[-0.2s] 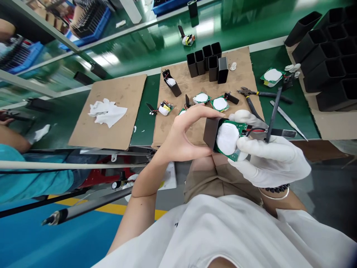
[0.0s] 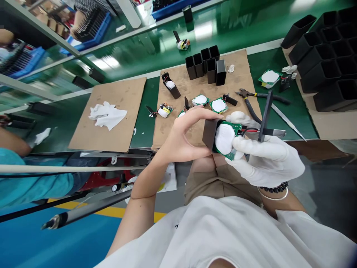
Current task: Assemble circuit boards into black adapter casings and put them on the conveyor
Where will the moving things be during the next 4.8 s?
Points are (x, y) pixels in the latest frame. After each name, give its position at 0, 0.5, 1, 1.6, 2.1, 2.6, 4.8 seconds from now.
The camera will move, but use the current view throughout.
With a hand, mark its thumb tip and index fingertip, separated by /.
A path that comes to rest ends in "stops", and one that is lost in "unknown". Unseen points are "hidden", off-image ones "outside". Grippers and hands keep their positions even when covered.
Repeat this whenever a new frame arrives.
black adapter casing: (210, 133) (210, 135) (210, 136) (213, 131) (214, 129) hidden (227, 125)
green circuit board with white pad and plug cap: (226, 138) (224, 140) (224, 141) (218, 128) (217, 125) hidden hidden
green circuit board with white pad and plug cap: (184, 45) (184, 45) (184, 45) (184, 45) (149, 48) (139, 49) (158, 99)
left hand: (221, 152)/(223, 121) (220, 155)/(221, 120) (220, 155)/(222, 120) (220, 143)/(216, 119) (148, 40)/(144, 29) (145, 45)/(139, 44) (231, 135)/(223, 118)
right hand: (225, 152)/(228, 144) (224, 154)/(220, 156) (224, 153)/(217, 157) (218, 145)/(213, 128) (215, 134)/(207, 127) unknown

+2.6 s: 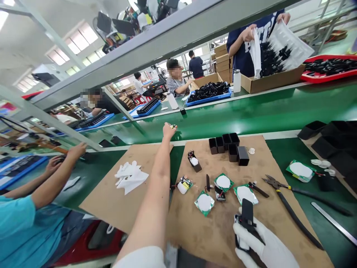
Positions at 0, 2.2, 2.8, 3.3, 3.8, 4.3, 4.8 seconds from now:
black adapter casing: hidden (245, 250) (250, 261) (260, 256) (265, 251) (277, 254) (290, 247)
green circuit board with white pad and plug cap: (173, 128) (180, 170) stops
left hand: (178, 125)/(174, 123) (270, 248)/(252, 216) (254, 254)/(237, 227) (252, 242)/(255, 219) (247, 236)/(251, 217) (198, 219)/(202, 208) (183, 218)/(185, 210)

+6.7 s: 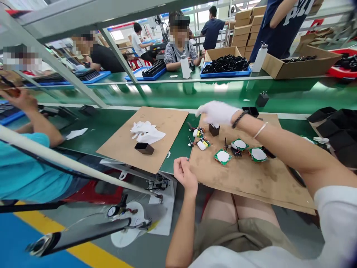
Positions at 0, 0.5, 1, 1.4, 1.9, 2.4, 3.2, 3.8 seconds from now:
green circuit board with white pad and plug cap: (198, 132) (201, 117) (291, 157) (300, 182) (300, 192) (306, 200) (315, 212) (300, 196)
black adapter casing: (144, 148) (144, 145) (224, 160) (258, 178) (271, 190) (286, 200) (282, 193) (284, 193)
left hand: (181, 159)/(186, 161) (158, 143)/(139, 138) (248, 179)/(221, 149) (284, 209)/(260, 159) (307, 228)/(292, 169) (321, 234)/(315, 178) (311, 223)/(293, 173) (312, 225)/(310, 176)
right hand: (205, 120)/(202, 115) (198, 119)/(194, 115) (303, 154)/(287, 146) (298, 200)/outside (301, 211)/(354, 211) (317, 223)/(338, 223) (333, 225)/(326, 226) (312, 216)/(313, 208)

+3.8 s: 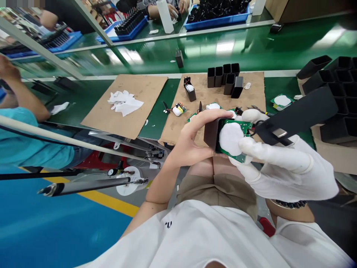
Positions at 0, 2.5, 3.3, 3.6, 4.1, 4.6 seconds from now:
black adapter casing: (212, 134) (240, 128) (213, 129) (211, 130) (217, 131) (232, 131)
left hand: (231, 158)/(235, 115) (231, 155)/(227, 118) (233, 159)/(234, 117) (234, 159)/(235, 118) (227, 161)/(230, 119) (225, 162)/(229, 120)
right hand: (236, 152)/(224, 140) (232, 143)/(224, 135) (235, 146)/(230, 138) (231, 148)/(229, 139) (231, 152)/(219, 142) (231, 146)/(214, 137)

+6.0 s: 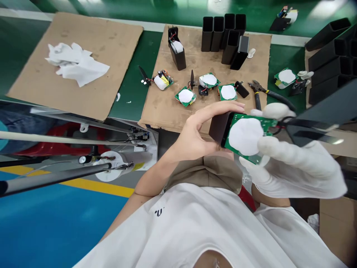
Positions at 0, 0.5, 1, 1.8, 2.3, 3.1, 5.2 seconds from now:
green circuit board with white pad and plug cap: hidden hidden (237, 129) (246, 135) (246, 133) (247, 130) hidden
left hand: (244, 158)/(247, 114) (242, 157)/(253, 110) (238, 151)/(243, 109) (241, 158)/(244, 111) (246, 158)/(252, 106) (243, 170)/(248, 107) (226, 169)/(235, 111)

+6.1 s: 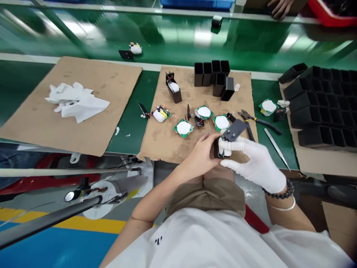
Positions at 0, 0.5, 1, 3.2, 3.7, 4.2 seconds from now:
green circuit board with white pad and plug cap: (224, 146) (224, 149) (222, 151) (245, 155) (243, 157) (245, 173)
black adapter casing: (217, 148) (220, 151) (223, 157) (237, 150) (236, 152) (241, 181)
green circuit board with white pad and plug cap: (136, 49) (136, 49) (150, 37) (209, 142) stops
left hand: (225, 166)/(224, 138) (134, 33)/(127, 38) (145, 36)/(137, 46) unknown
right hand: (222, 161)/(219, 149) (219, 156)/(215, 148) (215, 157)/(212, 151) (233, 160)/(249, 136) (232, 163)/(246, 142) (238, 184)/(239, 167)

